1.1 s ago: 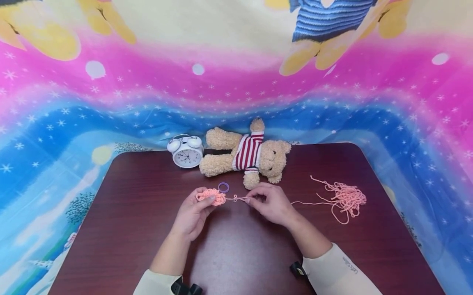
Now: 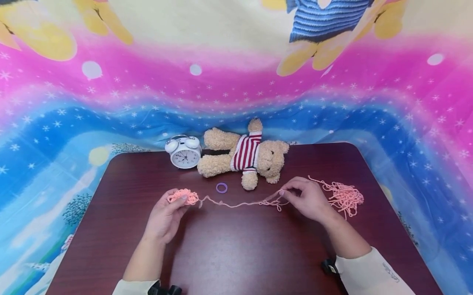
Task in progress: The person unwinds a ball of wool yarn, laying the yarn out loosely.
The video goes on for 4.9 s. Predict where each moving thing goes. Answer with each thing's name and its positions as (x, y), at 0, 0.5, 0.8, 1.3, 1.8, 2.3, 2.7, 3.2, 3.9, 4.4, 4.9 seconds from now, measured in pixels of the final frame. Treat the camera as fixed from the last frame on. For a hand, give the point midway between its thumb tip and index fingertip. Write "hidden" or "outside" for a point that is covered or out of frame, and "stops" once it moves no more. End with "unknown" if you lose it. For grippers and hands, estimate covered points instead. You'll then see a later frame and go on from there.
small pink yarn ball: (183, 197) (170, 197) (163, 197) (152, 198) (143, 198) (136, 199) (122, 201) (133, 200) (143, 199) (149, 198) (156, 196)
loose pink yarn: (344, 198) (348, 196) (323, 197) (338, 197) (341, 197) stops
left hand: (181, 194) (168, 193) (161, 194) (150, 194) (141, 195) (134, 195) (122, 196) (131, 196) (141, 195) (147, 194) (154, 192)
right hand: (278, 191) (296, 188) (310, 189) (335, 189) (363, 186) (377, 188) (378, 189) (361, 196) (363, 195) (342, 185) (310, 185)

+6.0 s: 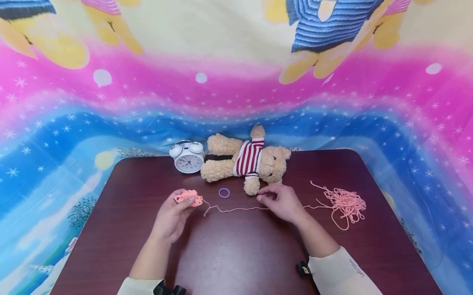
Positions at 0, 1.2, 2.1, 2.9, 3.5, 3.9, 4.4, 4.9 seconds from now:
small pink yarn ball: (190, 197) (215, 199) (200, 199) (184, 199) (172, 200) (165, 200) (158, 201) (155, 201)
loose pink yarn: (346, 204) (346, 204) (345, 204) (345, 204) (350, 203) (333, 203) (339, 203) (344, 203)
left hand: (187, 194) (214, 196) (198, 195) (185, 196) (172, 197) (165, 197) (158, 197) (154, 197)
right hand: (255, 195) (228, 204) (250, 201) (275, 199) (299, 199) (319, 199) (339, 201) (359, 198)

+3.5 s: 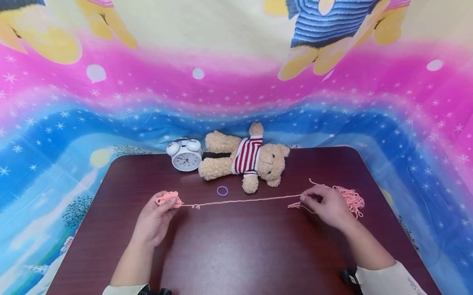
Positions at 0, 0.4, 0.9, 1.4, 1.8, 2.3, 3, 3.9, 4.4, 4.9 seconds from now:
small pink yarn ball: (169, 199) (162, 199) (155, 200) (151, 200) (148, 202) (144, 202) (134, 202) (142, 200) (149, 199) (154, 200)
loose pink yarn: (349, 202) (332, 201) (338, 201) (343, 201) stops
left hand: (170, 195) (162, 196) (155, 196) (151, 196) (147, 196) (138, 196) (127, 197) (135, 196) (141, 195) (148, 197)
right hand: (298, 197) (318, 198) (338, 199) (358, 196) (368, 196) (376, 195) (375, 197) (366, 201) (356, 194) (336, 191)

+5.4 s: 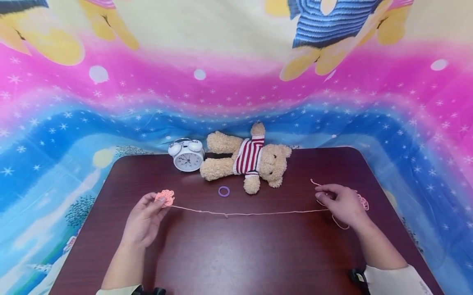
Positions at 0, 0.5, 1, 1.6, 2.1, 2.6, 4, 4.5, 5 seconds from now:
small pink yarn ball: (166, 197) (175, 197) (185, 199) (202, 202) (207, 202) (207, 201) (189, 202) (184, 203) (179, 203)
left hand: (158, 197) (169, 193) (183, 195) (198, 199) (204, 200) (205, 199) (187, 201) (183, 201) (178, 202)
right hand: (313, 192) (289, 192) (263, 196) (234, 204) (222, 207) (224, 207) (256, 201) (273, 197) (289, 194)

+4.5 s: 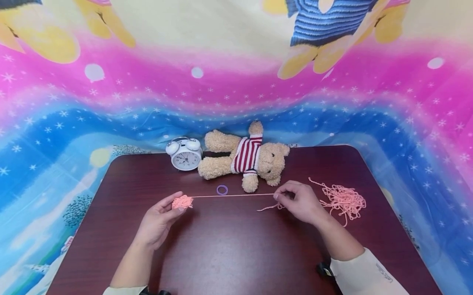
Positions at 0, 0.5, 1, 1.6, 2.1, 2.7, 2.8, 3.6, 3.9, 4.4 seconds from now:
small pink yarn ball: (183, 202) (177, 202) (169, 201) (156, 202) (144, 205) (126, 208) (122, 208) (116, 208) (124, 206) (134, 206)
left hand: (181, 200) (176, 201) (168, 200) (157, 201) (143, 203) (125, 207) (121, 208) (114, 207) (122, 205) (130, 204)
right hand: (272, 195) (287, 192) (305, 191) (336, 190) (361, 192) (378, 195) (380, 196) (379, 200) (364, 206) (363, 198)

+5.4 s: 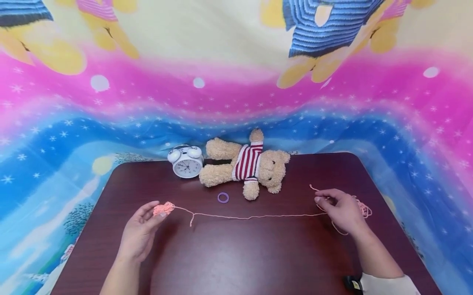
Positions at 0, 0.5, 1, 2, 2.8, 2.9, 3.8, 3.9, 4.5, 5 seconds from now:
small pink yarn ball: (164, 209) (180, 208) (194, 206) (216, 207) (203, 205) (201, 205) (187, 209) (188, 206) (172, 205) (160, 206)
loose pink yarn: (353, 210) (353, 210) (353, 210) (348, 209) (347, 209) (347, 209) (347, 208) (347, 208) (351, 206) (334, 206)
left hand: (160, 208) (175, 207) (189, 204) (211, 206) (199, 205) (197, 204) (182, 205) (180, 205) (167, 204) (154, 205)
right hand: (312, 197) (288, 197) (264, 198) (226, 214) (242, 209) (245, 208) (276, 202) (279, 202) (305, 202) (330, 202)

